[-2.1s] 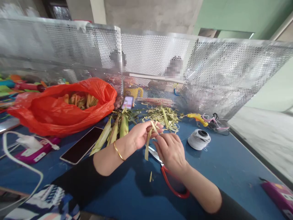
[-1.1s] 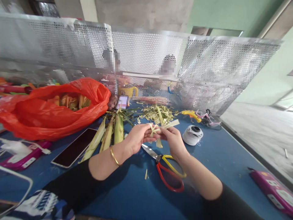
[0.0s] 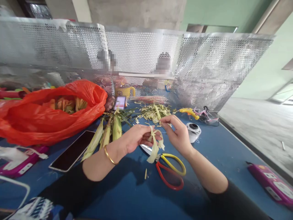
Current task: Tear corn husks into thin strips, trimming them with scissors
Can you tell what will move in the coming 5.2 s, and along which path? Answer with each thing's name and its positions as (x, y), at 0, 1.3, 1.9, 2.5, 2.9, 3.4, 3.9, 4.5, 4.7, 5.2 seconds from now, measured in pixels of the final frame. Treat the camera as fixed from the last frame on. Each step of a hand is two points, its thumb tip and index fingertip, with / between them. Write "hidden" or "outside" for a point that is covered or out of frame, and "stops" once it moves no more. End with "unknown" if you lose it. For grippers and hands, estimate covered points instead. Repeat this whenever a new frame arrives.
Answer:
pale knotted corn husk strip: (154, 134) (154, 135) (155, 132) (154, 141) (155, 139) (156, 136) (156, 130) (155, 130) (156, 132) (156, 134)
left hand: (155, 127)/(160, 134) (163, 133)/(161, 142) (159, 131)/(158, 139) (163, 142)/(159, 149) (158, 141)/(159, 147) (157, 135)/(159, 141) (156, 129)/(159, 136) (157, 127)/(159, 135) (157, 127)/(160, 137) (158, 129)/(160, 139)
right hand: (165, 123)/(160, 125) (156, 131)/(158, 135) (160, 129)/(158, 132) (155, 138)/(156, 138) (155, 134)/(157, 136) (165, 118)/(160, 125) (161, 126)/(164, 129) (161, 128)/(165, 131) (160, 130)/(163, 133) (162, 134)/(165, 137)

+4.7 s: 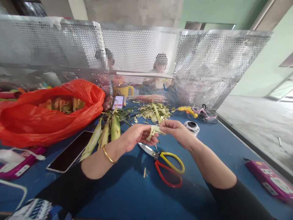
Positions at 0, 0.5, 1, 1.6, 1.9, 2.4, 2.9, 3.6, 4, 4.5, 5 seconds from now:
pale knotted corn husk strip: (154, 130) (154, 132) (152, 132) (160, 145) (159, 144) (158, 147) (158, 144) (161, 140) (162, 143) (155, 132) (149, 127)
left hand: (155, 126)/(158, 136) (156, 128)/(158, 137) (158, 131)/(157, 137) (164, 150)/(159, 153) (167, 153)/(163, 156) (167, 160)/(163, 165) (163, 156)/(161, 162) (161, 147)/(162, 156) (170, 153)/(165, 159) (160, 133)/(159, 138) (154, 128)/(152, 127)
right hand: (158, 129)/(161, 132) (160, 132)/(163, 136) (156, 129)/(158, 133) (152, 138)/(156, 140) (150, 133)/(154, 136) (153, 127)/(156, 132) (157, 124)/(163, 130) (165, 116)/(170, 125) (162, 119)/(163, 119) (158, 129)/(157, 133) (153, 133)/(147, 134)

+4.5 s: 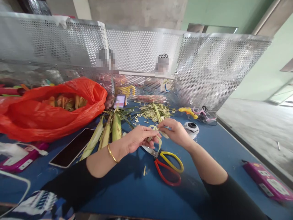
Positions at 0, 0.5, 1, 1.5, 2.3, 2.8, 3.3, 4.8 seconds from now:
pale knotted corn husk strip: (156, 131) (150, 126) (150, 127) (147, 127) (151, 129) (155, 128) (156, 139) (156, 128)
left hand: (161, 132)/(160, 137) (155, 127)/(153, 126) (159, 127)/(154, 127) (151, 123)/(153, 123) (155, 124)/(152, 126) (160, 130)/(158, 137) (162, 140)/(160, 145) (157, 131)/(160, 132)
right hand: (159, 128)/(158, 132) (154, 132)/(149, 132) (153, 135)/(150, 137) (147, 147)/(144, 148) (152, 130)/(156, 136) (155, 126)/(157, 132) (155, 128)/(151, 123) (160, 121)/(160, 128)

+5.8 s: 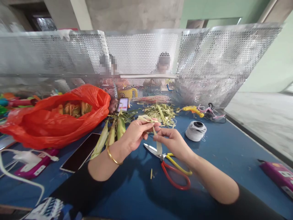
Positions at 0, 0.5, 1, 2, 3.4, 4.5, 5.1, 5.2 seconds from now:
pale knotted corn husk strip: (152, 124) (154, 128) (157, 130) (160, 140) (144, 132) (144, 133) (147, 139) (150, 138)
left hand: (155, 125)/(159, 124) (160, 126)/(157, 129) (161, 128)/(161, 134) (168, 144)/(166, 148) (148, 132)/(150, 131) (151, 133)/(151, 137) (152, 131)/(153, 140) (153, 132)/(155, 141)
right hand: (153, 135)/(158, 143) (156, 131)/(159, 136) (161, 125)/(164, 136) (155, 130)/(157, 135) (147, 137)/(147, 140) (152, 132)/(153, 134) (149, 135)/(149, 137) (151, 134)/(152, 137)

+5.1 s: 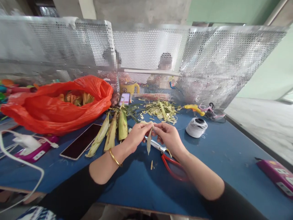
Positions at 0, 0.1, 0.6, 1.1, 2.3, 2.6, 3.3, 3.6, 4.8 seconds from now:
pale knotted corn husk strip: (150, 130) (152, 130) (157, 124) (152, 128) (149, 128) (150, 130) (151, 133) (146, 127) (150, 127)
left hand: (155, 123)/(156, 132) (157, 124)/(157, 132) (154, 124)/(155, 123) (158, 125)/(156, 131) (152, 124)/(153, 125) (153, 124)/(155, 127) (153, 129)/(155, 133) unknown
right hand: (152, 126)/(152, 129) (154, 125)/(155, 129) (161, 122)/(161, 126) (158, 127)/(155, 126) (157, 125)/(157, 129) (155, 128)/(154, 130) (157, 127)/(154, 130) (154, 132)/(151, 133) (160, 122)/(160, 127)

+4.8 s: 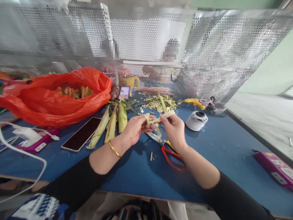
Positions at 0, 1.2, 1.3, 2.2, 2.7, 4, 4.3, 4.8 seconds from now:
left hand: (150, 116)/(155, 117) (151, 117)/(157, 117) (150, 117)/(156, 117) (152, 119)/(154, 121) (158, 123)/(155, 127) (152, 117)/(148, 118) (154, 117)/(149, 118) (155, 120)/(152, 121)
right hand: (160, 115)/(161, 121) (156, 119)/(159, 125) (155, 120)/(159, 127) (160, 120)/(156, 114) (157, 120)/(159, 126) (156, 121)/(156, 118) (154, 125)/(152, 123) (161, 114)/(162, 120)

